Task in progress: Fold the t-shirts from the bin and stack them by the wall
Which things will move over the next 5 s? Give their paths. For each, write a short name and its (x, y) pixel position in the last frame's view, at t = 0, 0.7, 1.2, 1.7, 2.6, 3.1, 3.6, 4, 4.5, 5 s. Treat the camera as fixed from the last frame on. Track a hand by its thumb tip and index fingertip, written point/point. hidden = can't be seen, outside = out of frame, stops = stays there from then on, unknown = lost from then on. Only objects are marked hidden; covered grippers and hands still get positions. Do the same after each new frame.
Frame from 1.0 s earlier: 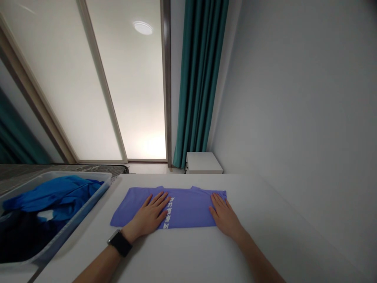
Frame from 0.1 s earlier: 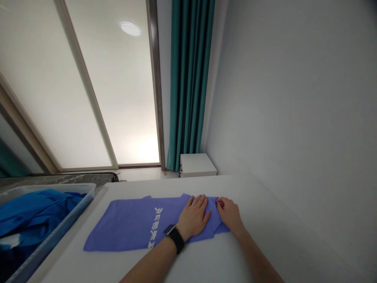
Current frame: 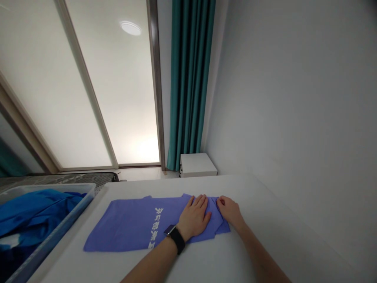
purple t-shirt with white lettering: (162, 223) (161, 223) (161, 223) (162, 222) (162, 221) (163, 221) (162, 221) (162, 221) (148, 222) (144, 225)
left hand: (211, 213)/(209, 199) (213, 215)/(212, 200) (215, 217)/(211, 200) (210, 212)/(208, 199) (217, 226)/(218, 227) (211, 227)/(210, 231) (221, 238)/(216, 226) (214, 225)/(216, 224) (177, 225)/(172, 229) (154, 236)/(168, 219)
right hand: (218, 199)/(217, 204) (221, 195)/(220, 200) (217, 209)/(220, 216) (215, 206)/(209, 205) (216, 201)/(215, 200) (216, 201)/(215, 196) (216, 206)/(213, 200) (215, 199)/(213, 198) (179, 193)/(178, 189) (182, 191)/(178, 188)

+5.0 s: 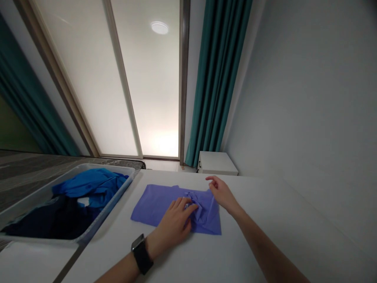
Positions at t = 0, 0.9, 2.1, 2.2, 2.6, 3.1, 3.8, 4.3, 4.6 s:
purple t-shirt with white lettering: (177, 209) (176, 210) (173, 211) (173, 211) (175, 217) (176, 220) (177, 220) stops
left hand: (185, 220)/(197, 208) (195, 192)/(194, 193) (188, 192)/(188, 193) (187, 193)/(187, 194) (187, 196)/(186, 197) (177, 206)/(184, 203) (185, 225)/(190, 207) (183, 221)/(187, 203) (180, 222)/(185, 205)
right hand: (209, 185)/(204, 182) (208, 226)/(202, 205) (187, 226)/(180, 214) (185, 227)/(180, 214) (194, 236)/(183, 221) (192, 246)/(182, 229) (194, 215)/(191, 199) (217, 209)/(215, 196) (213, 221)/(215, 198)

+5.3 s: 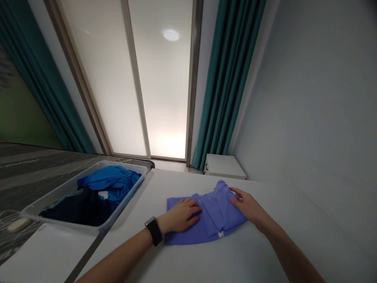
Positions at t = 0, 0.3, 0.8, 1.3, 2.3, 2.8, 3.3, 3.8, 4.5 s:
purple t-shirt with white lettering: (207, 215) (213, 231) (211, 230) (211, 228) (210, 226) (212, 238) (211, 243) (210, 243) (208, 242)
left hand: (198, 220)/(204, 213) (213, 239)/(215, 230) (209, 209)/(213, 200) (206, 185)/(205, 183) (205, 184)/(207, 182) (200, 214)/(207, 212) (193, 260)/(198, 259) (187, 204)/(187, 206) (185, 206)/(184, 213)
right hand: (230, 199)/(227, 190) (229, 195)/(225, 192) (217, 185)/(213, 183) (220, 187)/(214, 181) (226, 188)/(224, 186) (237, 225)/(229, 217) (240, 276)/(225, 273) (241, 232)/(235, 228) (225, 214)/(220, 210)

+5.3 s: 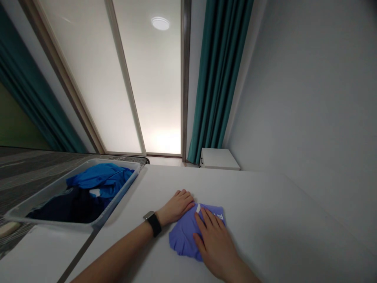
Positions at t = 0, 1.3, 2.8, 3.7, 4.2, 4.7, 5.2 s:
purple t-shirt with white lettering: (197, 231) (205, 226) (205, 230) (204, 227) (204, 227) (205, 231) (205, 230)
left hand: (194, 204)/(192, 206) (182, 249)/(184, 245) (187, 209)/(182, 218) (187, 194)/(185, 201) (185, 187)/(185, 194) (186, 196)/(183, 206) (183, 193)/(181, 206)
right hand: (195, 231)/(195, 214) (219, 230)/(214, 226) (194, 190)/(195, 195) (189, 237)/(184, 212) (189, 235)/(182, 214) (192, 190)/(192, 195) (196, 186)/(196, 190)

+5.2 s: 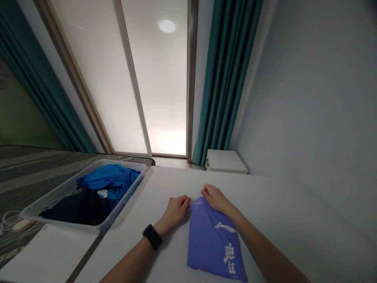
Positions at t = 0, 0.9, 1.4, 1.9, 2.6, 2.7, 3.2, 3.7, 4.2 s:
purple t-shirt with white lettering: (214, 238) (214, 237) (215, 236) (215, 234) (215, 237) (214, 238) (214, 237) (225, 231) (239, 228)
left hand: (190, 197)/(188, 210) (207, 243)/(214, 214) outside/(259, 260) outside/(258, 264) (206, 255)/(214, 223) (199, 252)/(208, 222) (191, 243)/(195, 235) (204, 238)/(210, 229) (218, 238)/(224, 227)
right hand: (204, 190)/(204, 194) (219, 240)/(214, 215) (235, 210)/(232, 213) (231, 205)/(229, 208) (221, 242)/(218, 220) (229, 238)/(227, 217) (226, 249)/(212, 239) (242, 240)/(226, 231) (245, 248)/(236, 234)

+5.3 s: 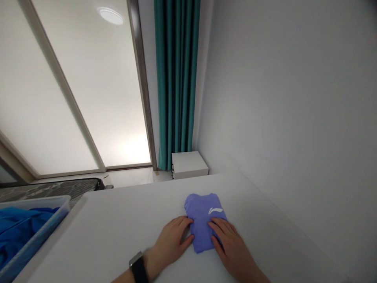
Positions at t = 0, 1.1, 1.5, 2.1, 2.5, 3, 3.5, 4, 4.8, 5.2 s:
purple t-shirt with white lettering: (206, 221) (237, 179) (238, 180) (239, 179) (239, 179) (240, 178) (240, 179) (240, 182) stops
left hand: (191, 237)/(194, 225) (231, 187)/(231, 183) (223, 182)/(225, 178) (229, 186)/(228, 177) (232, 190)/(232, 181) (229, 188)/(231, 182) (226, 196)/(228, 194) (187, 209)/(190, 207) (127, 240)/(132, 233) (128, 245)/(133, 243)
right hand: (213, 237)/(207, 225) (241, 188)/(238, 180) (246, 186)/(241, 181) (241, 189)/(242, 183) (242, 189)/(242, 182) (243, 188)/(242, 181) (241, 190)/(239, 184) (208, 205)/(204, 198) (153, 232)/(149, 222) (156, 238)/(150, 228)

